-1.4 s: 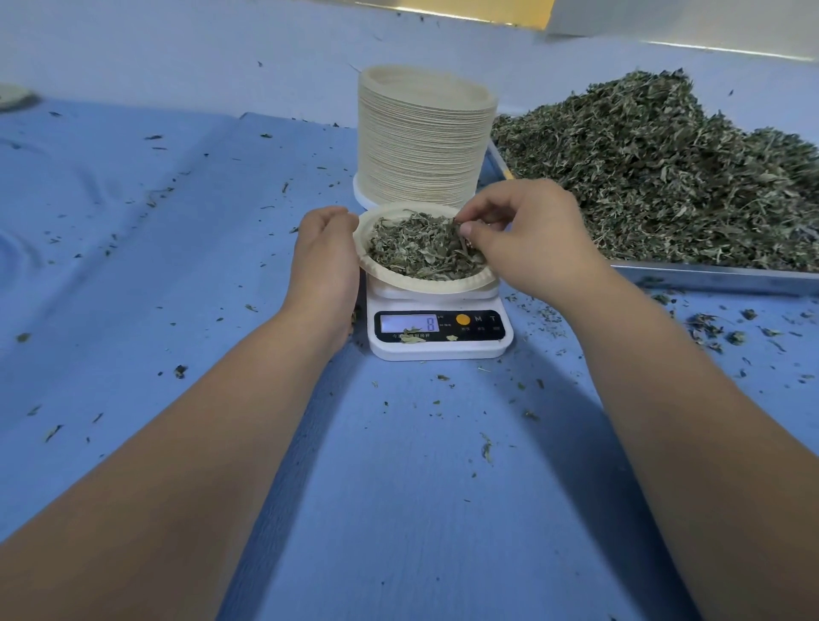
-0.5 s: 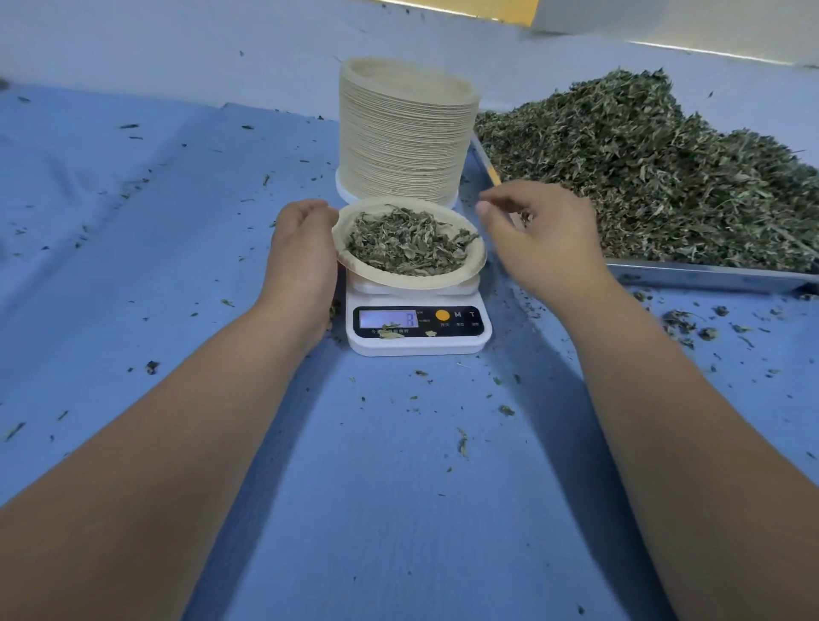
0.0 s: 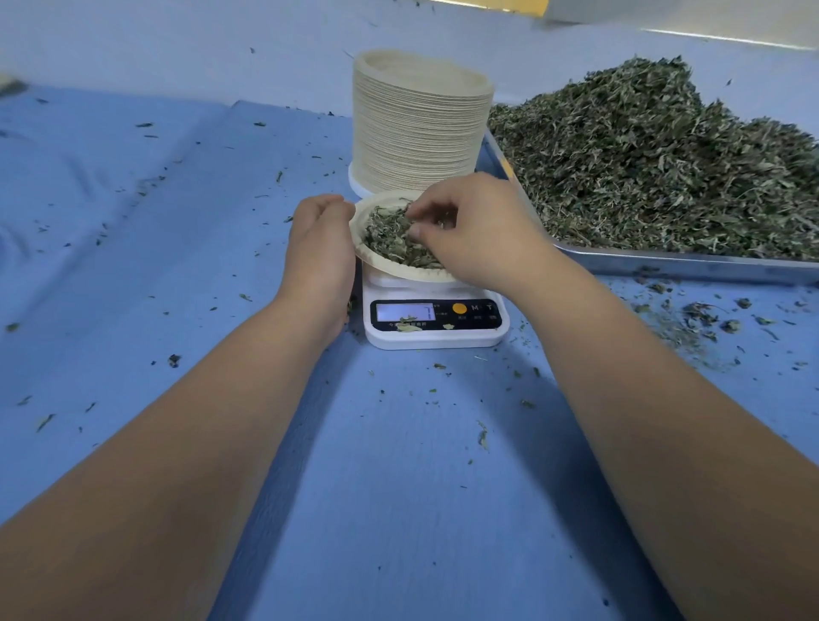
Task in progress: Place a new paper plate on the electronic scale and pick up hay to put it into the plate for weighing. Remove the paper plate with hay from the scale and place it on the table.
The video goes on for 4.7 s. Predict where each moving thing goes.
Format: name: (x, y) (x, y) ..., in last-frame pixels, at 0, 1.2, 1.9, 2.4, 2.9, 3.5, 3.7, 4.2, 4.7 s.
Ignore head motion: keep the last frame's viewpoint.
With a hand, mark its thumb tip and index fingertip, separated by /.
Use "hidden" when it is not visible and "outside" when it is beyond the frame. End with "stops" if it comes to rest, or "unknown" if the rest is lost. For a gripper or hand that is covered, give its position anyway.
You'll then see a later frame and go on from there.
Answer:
paper plate with hay: (412, 238) (217, 247) outside outside outside outside outside hidden hidden
left hand: (349, 221)/(344, 231) (143, 232)/(158, 229) outside unknown
right hand: (414, 221)/(408, 214) (255, 292)/(273, 264) outside outside outside outside outside (390, 252)/(380, 195) (525, 238)/(525, 204)

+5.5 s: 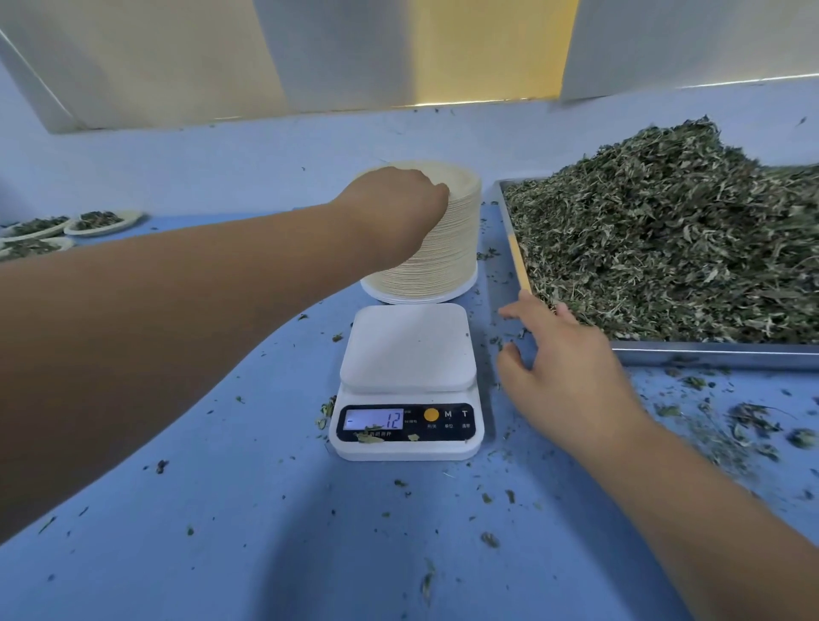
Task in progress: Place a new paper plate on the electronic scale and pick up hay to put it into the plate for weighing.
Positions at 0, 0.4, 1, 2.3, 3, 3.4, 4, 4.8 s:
paper plate: (429, 178) (428, 176) (423, 168) (412, 323) (404, 333) stops
left hand: (399, 208)/(416, 200) (392, 210)/(441, 166) (364, 185)/(391, 160) (320, 299)/(350, 288) (327, 306)/(350, 308) (318, 306)/(337, 302) (334, 319)/(339, 298) (338, 325)/(340, 298)
right hand: (510, 345)/(497, 312) (513, 350)/(501, 314) (505, 354)/(495, 311) (465, 346)/(468, 294) (499, 337)/(494, 283) (532, 337)/(571, 367) (518, 311)/(562, 341) (530, 315)/(565, 343)

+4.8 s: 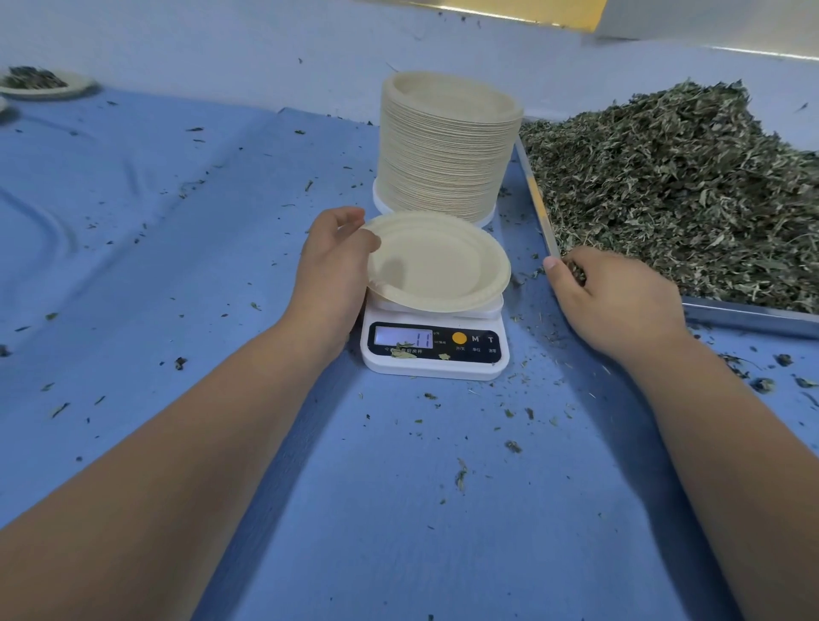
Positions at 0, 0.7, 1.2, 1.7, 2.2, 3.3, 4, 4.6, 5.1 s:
paper plate: (435, 261) (431, 263) (430, 261) (431, 244) (431, 265) (427, 274) stops
left hand: (371, 240)/(369, 212) (350, 234)/(338, 215) (356, 242)/(345, 230) (359, 230)/(356, 228) (340, 234)/(346, 234) (358, 225)/(375, 237) (344, 218)/(358, 222) (361, 218)/(380, 239) (352, 218)/(367, 230)
right hand: (556, 255)/(581, 287) (491, 283)/(479, 257) (459, 314)/(453, 292) (480, 270)/(470, 252) (498, 250)/(496, 233) (495, 245)/(488, 231) (537, 262)/(541, 198) (551, 245)/(582, 252) (572, 226)/(600, 262)

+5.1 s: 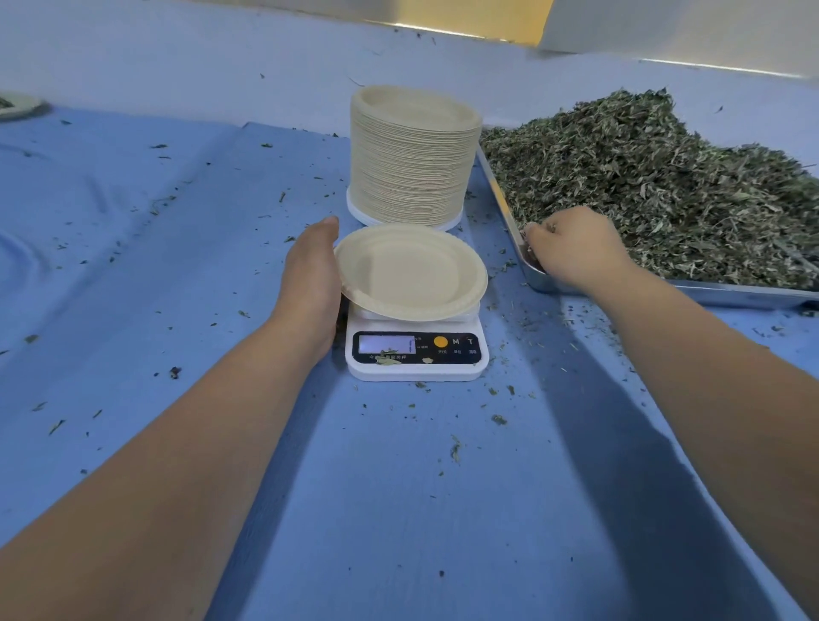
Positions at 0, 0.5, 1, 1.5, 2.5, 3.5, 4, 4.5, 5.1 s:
handful of hay: (540, 250) (493, 163) (407, 276) (407, 276) (407, 276) hidden hidden hidden hidden
handful of hay: hidden hidden hidden hidden (551, 212) (402, 266) hidden hidden hidden
left hand: (333, 223)/(347, 234) (333, 223)/(348, 229) (335, 226)/(335, 234) (334, 231)/(336, 241) (330, 235)/(332, 235) (327, 230)/(339, 232) (331, 234)/(338, 234) (312, 222)/(322, 211) (306, 219)/(322, 219)
right hand: (534, 222)/(561, 252) (473, 148)/(492, 197) (424, 179)/(436, 204) (505, 208)/(520, 209) (537, 199)/(553, 228) (424, 183)/(420, 203) (517, 247)/(538, 279) (542, 239)/(540, 244) (547, 239)/(541, 243)

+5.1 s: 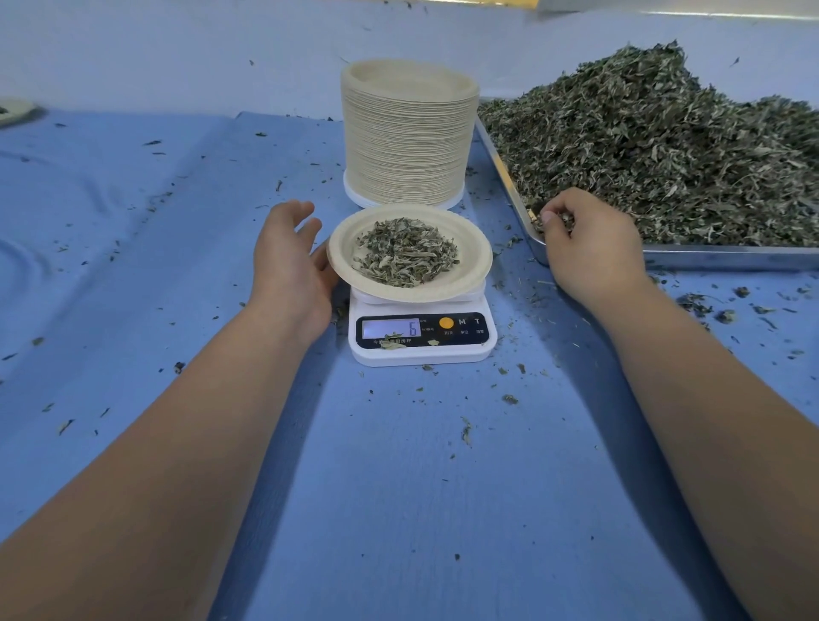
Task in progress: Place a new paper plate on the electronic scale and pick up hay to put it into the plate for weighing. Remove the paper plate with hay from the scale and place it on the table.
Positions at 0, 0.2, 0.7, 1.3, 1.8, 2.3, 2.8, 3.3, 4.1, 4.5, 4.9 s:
paper plate: (409, 252) (409, 252) (409, 252) (409, 252) (409, 252) (409, 252) (409, 252) (409, 252) (379, 232) (105, 245) outside
pinch of hay: (561, 220) (562, 220) (563, 216) (558, 210) (561, 183) (510, 134) (422, 215) hidden hidden hidden hidden
left hand: (301, 205)/(318, 204) (298, 205)/(317, 204) (292, 206)/(315, 205) (295, 208)/(320, 207) (298, 209)/(322, 208) (299, 210)/(325, 209) (298, 208)/(323, 209) (302, 208)/(327, 207) (310, 198)/(327, 199) outside/(22, 202) outside
right hand: (553, 211)/(547, 215) (553, 210)/(548, 214) (554, 206)/(547, 211) (550, 200)/(543, 208) (550, 173)/(543, 181) (499, 125)/(487, 133) (406, 195)/(416, 196) (507, 197)/(501, 213) (456, 203)/(446, 202) (164, 186)/(216, 238) outside

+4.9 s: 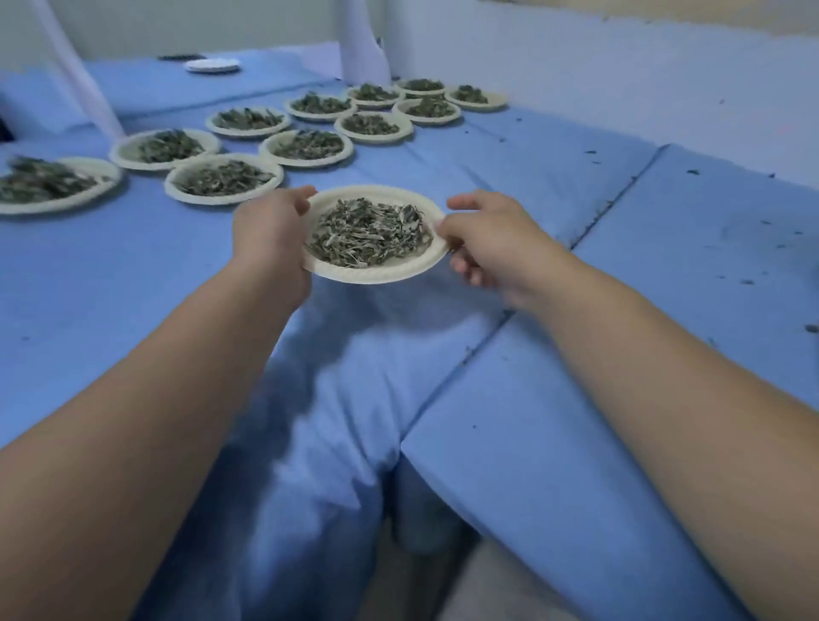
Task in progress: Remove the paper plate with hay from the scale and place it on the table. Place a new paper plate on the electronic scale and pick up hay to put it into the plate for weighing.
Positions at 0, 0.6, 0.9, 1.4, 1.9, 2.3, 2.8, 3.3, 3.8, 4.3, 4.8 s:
paper plate: (372, 233) (159, 247) (97, 230) (82, 232) (82, 232) hidden hidden hidden hidden hidden hidden
left hand: (304, 209)/(321, 188) (42, 217)/(84, 207) (66, 205)/(92, 195) (179, 195)/(198, 189) (491, 213)/(514, 231) outside outside outside outside outside outside
right hand: (439, 228)/(442, 214) (225, 246)/(218, 242) (170, 245)/(157, 239) (183, 206)/(156, 213) (485, 241)/(461, 231) outside outside outside outside outside outside

